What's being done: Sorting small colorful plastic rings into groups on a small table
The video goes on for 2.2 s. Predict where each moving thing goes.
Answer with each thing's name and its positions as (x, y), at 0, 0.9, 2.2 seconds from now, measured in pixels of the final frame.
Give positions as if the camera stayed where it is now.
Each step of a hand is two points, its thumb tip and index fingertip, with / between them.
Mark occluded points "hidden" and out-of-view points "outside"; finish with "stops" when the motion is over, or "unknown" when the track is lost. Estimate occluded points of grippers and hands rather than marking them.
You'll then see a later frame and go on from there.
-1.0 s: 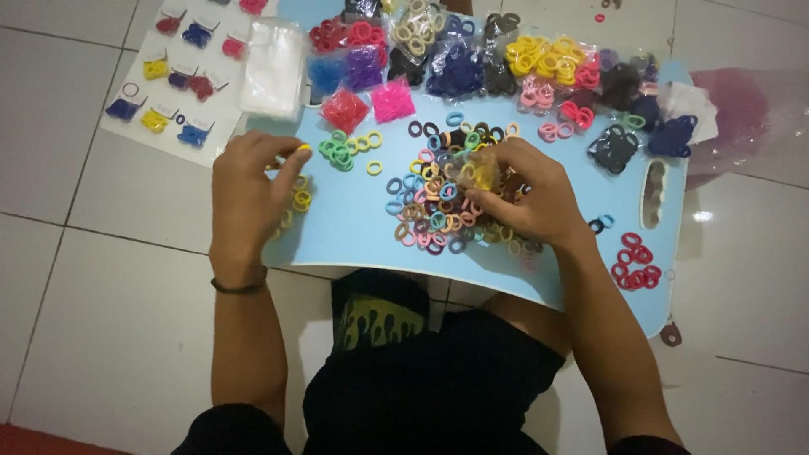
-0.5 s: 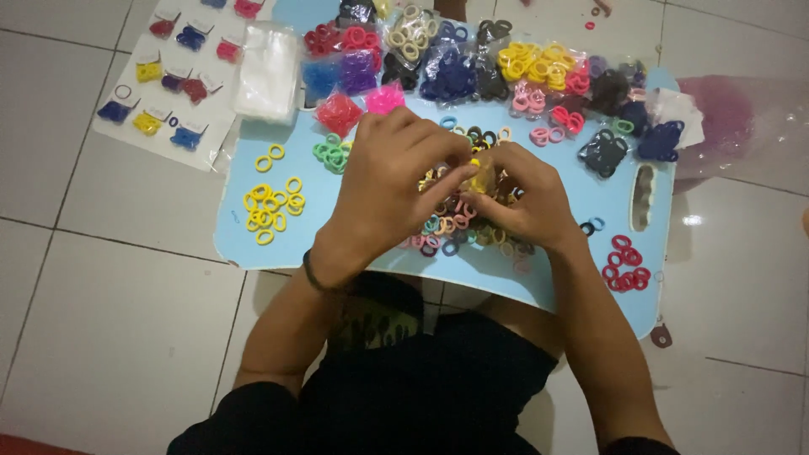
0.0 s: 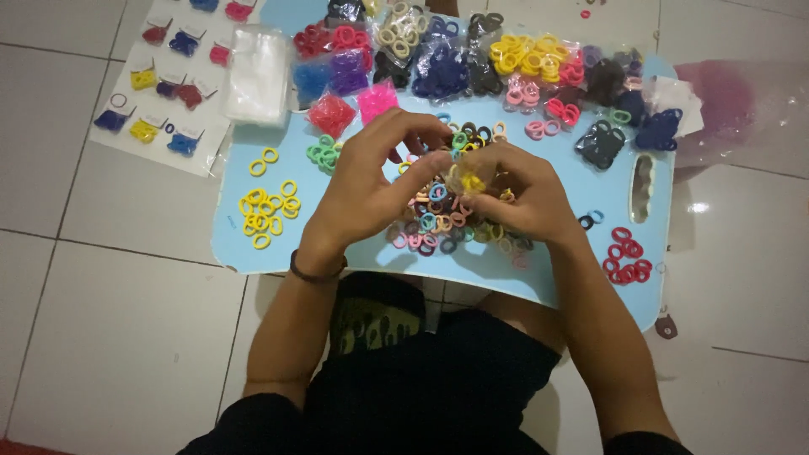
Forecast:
small clear bag of yellow rings: (469, 179) (462, 184) (456, 165)
left hand: (445, 166)/(448, 135) (456, 180)/(455, 171) (454, 182)/(448, 158)
right hand: (466, 203)/(462, 169) (473, 182)/(469, 174) (473, 184)/(473, 167)

